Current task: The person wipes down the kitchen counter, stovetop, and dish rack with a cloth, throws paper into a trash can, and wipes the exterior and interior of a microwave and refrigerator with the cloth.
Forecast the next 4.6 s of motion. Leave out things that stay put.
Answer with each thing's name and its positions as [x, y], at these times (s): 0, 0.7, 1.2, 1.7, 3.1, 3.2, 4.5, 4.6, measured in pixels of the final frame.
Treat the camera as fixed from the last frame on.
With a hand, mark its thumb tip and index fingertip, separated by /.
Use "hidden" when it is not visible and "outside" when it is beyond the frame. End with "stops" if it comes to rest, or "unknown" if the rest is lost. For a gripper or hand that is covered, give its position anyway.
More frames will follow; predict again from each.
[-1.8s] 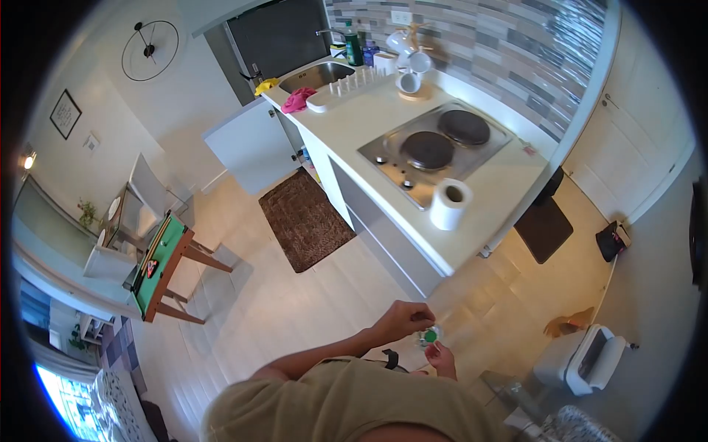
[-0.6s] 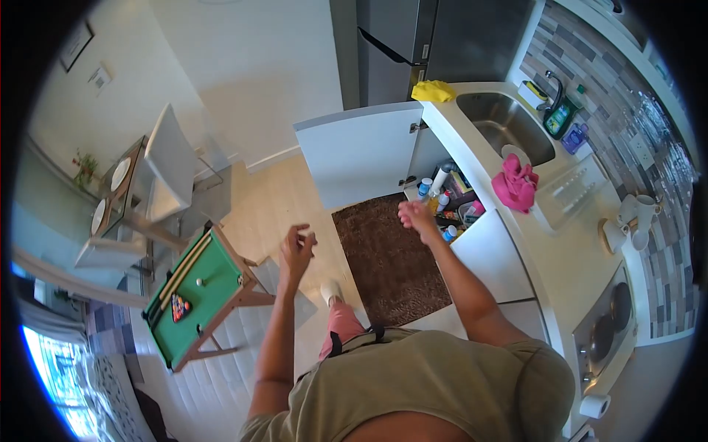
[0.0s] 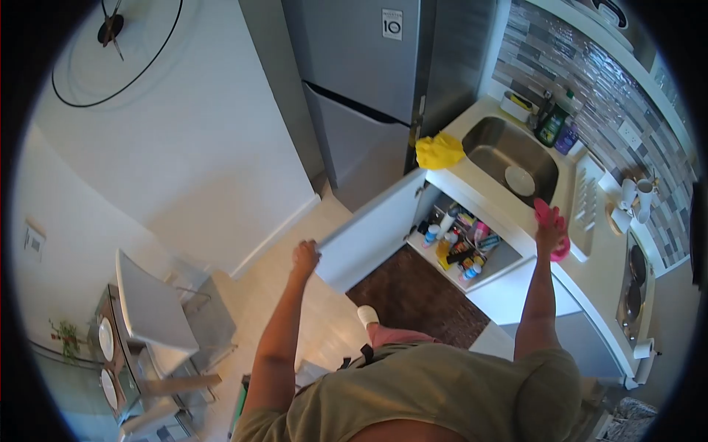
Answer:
pink cloth: [552, 230] outside outside outside outside outside outside outside
white cabinet door: [371, 232] [399, 236] [416, 231] stops
left hand: [319, 250]/[314, 244] [348, 282]/[351, 276] [290, 175]/[300, 172] outside outside outside outside outside
right hand: [541, 220]/[551, 207] outside outside outside outside outside outside outside

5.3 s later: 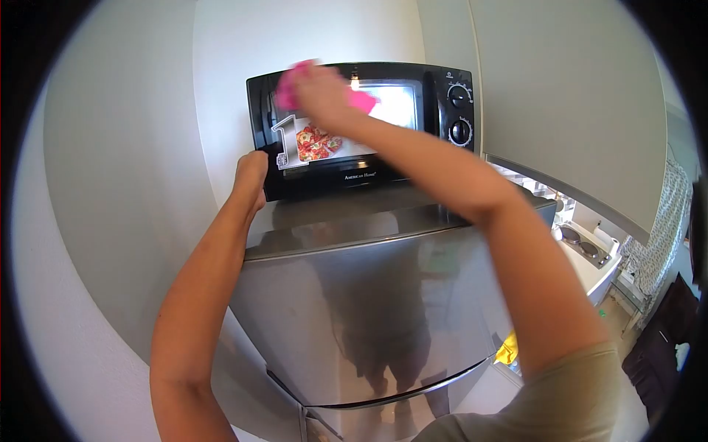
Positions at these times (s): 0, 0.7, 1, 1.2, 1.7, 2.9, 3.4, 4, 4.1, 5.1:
pink cloth: [310, 88] [304, 80] [327, 162] [432, 115] [423, 139] [320, 113] [431, 171] [454, 172] [463, 173] [498, 151]
left hand: [266, 148]/[270, 149] [238, 145]/[248, 150] [235, 142]/[231, 150] [255, 141]/[256, 153] [259, 148]/[268, 153] [261, 154]/[266, 157] [261, 155]/[263, 158] [356, 93]/[346, 87] [380, 98]/[373, 92] [433, 116]/[435, 117]
right hand: [304, 95]/[300, 80] [297, 85]/[281, 69] [319, 197]/[310, 194] [419, 142]/[419, 141] [404, 167]/[397, 163] [313, 138]/[315, 121] [418, 179]/[418, 170] [456, 165]/[441, 161] [463, 158]/[448, 159] [479, 146]/[477, 141]

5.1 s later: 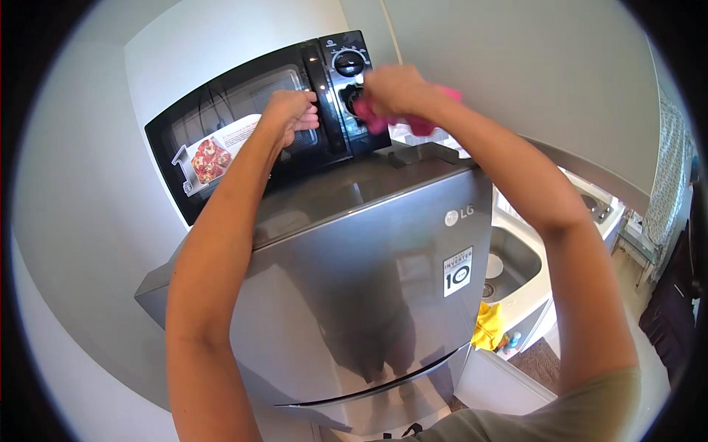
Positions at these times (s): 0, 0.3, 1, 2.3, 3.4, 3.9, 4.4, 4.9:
pink cloth: [409, 113] [382, 67] [344, 125] [377, 155] [215, 261] [171, 384] hidden hidden
black microwave door: [243, 127] [243, 127] [243, 127] [247, 128] [220, 161] stops
silver freezer door: [337, 304] [337, 304] [337, 304] [337, 304] [339, 293] [327, 348] [555, 376] [581, 320]
left hand: [310, 97]/[318, 97] [292, 92]/[294, 90] [273, 79]/[276, 79] [321, 78]/[320, 97] [162, 252]/[165, 255] [107, 400]/[109, 374] unknown
right hand: [379, 113]/[379, 108] [348, 98]/[347, 94] [325, 175]/[327, 166] [366, 143]/[364, 139] [182, 307]/[184, 262] [176, 413]/[159, 359] unknown

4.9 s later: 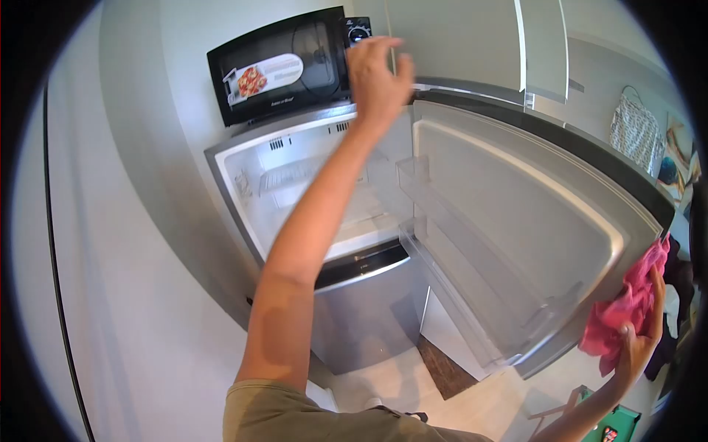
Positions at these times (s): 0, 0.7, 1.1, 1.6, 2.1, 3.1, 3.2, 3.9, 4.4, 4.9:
pink cloth: [625, 309] [437, 171] [345, 63] [339, 95] [303, 94] [285, 101] [283, 102] [244, 67] [282, 77] [315, 86]
black microwave door: [279, 69] [280, 60] [193, 90] [175, 111] stops
silver freezer door: [525, 227] [521, 196] stops
left hand: [406, 58]/[403, 42] [291, 66]/[271, 41] [177, 98]/[169, 89] [146, 135]/[141, 118] [133, 139]/[121, 132] unknown
right hand: [626, 321]/[659, 267] [455, 171]/[465, 143] [340, 52]/[346, 42] [343, 79]/[346, 78] [290, 86]/[294, 80] unknown

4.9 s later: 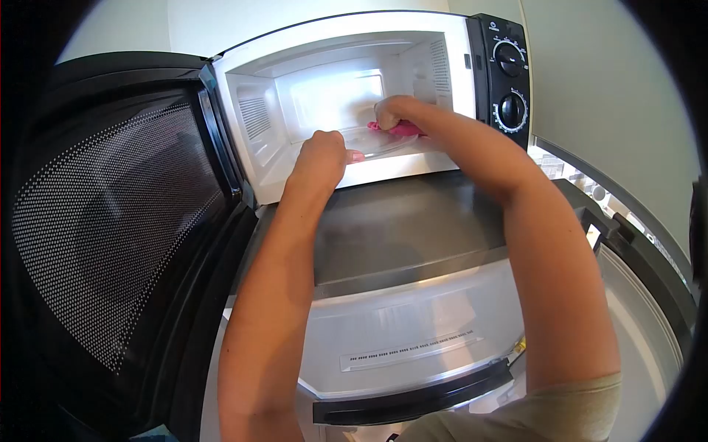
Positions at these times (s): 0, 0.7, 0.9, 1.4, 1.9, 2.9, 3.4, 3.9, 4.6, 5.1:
pink cloth: [400, 129] [468, 137] [472, 177] [304, 327] [82, 261] [525, 97] [541, 170] [546, 174] [537, 179] [303, 233]
black microwave door: [116, 232] [116, 232] [116, 232] [112, 228] [95, 227] [384, 105] [340, 111] [340, 107] [335, 109] [327, 123]
left hand: [371, 153]/[328, 158] [363, 152]/[328, 156] [386, 155]/[350, 120] unknown
right hand: [392, 125]/[395, 127] [450, 136]/[451, 133] [443, 199]/[456, 188] [332, 313]/[297, 312] [78, 310]/[39, 229] [519, 56]/[526, 51] [522, 171]/[523, 154] [520, 180]/[519, 162] [514, 193]/[514, 177] [251, 262]/[267, 243]

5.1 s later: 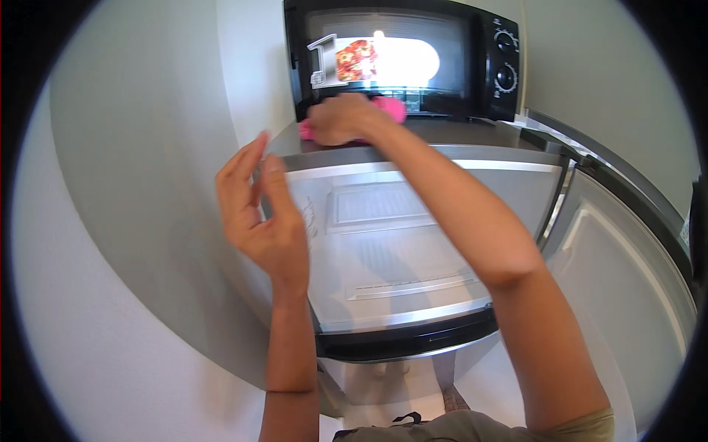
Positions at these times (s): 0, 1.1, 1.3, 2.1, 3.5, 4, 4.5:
pink cloth: [360, 118] [225, 130] [258, 171] [226, 322] [426, 230] [379, 266] [365, 244]
left hand: [283, 156]/[274, 132] [219, 253]/[212, 239] [232, 245]/[223, 228] [277, 283]/[272, 270] [360, 228]/[353, 229] [348, 306]/[342, 300] [324, 342]/[317, 334]
right hand: [314, 132]/[325, 127] [208, 128]/[212, 126] [259, 157]/[258, 146] [257, 304]/[237, 287] [437, 207]/[439, 206] [371, 277]/[364, 271] [365, 251]/[356, 246]

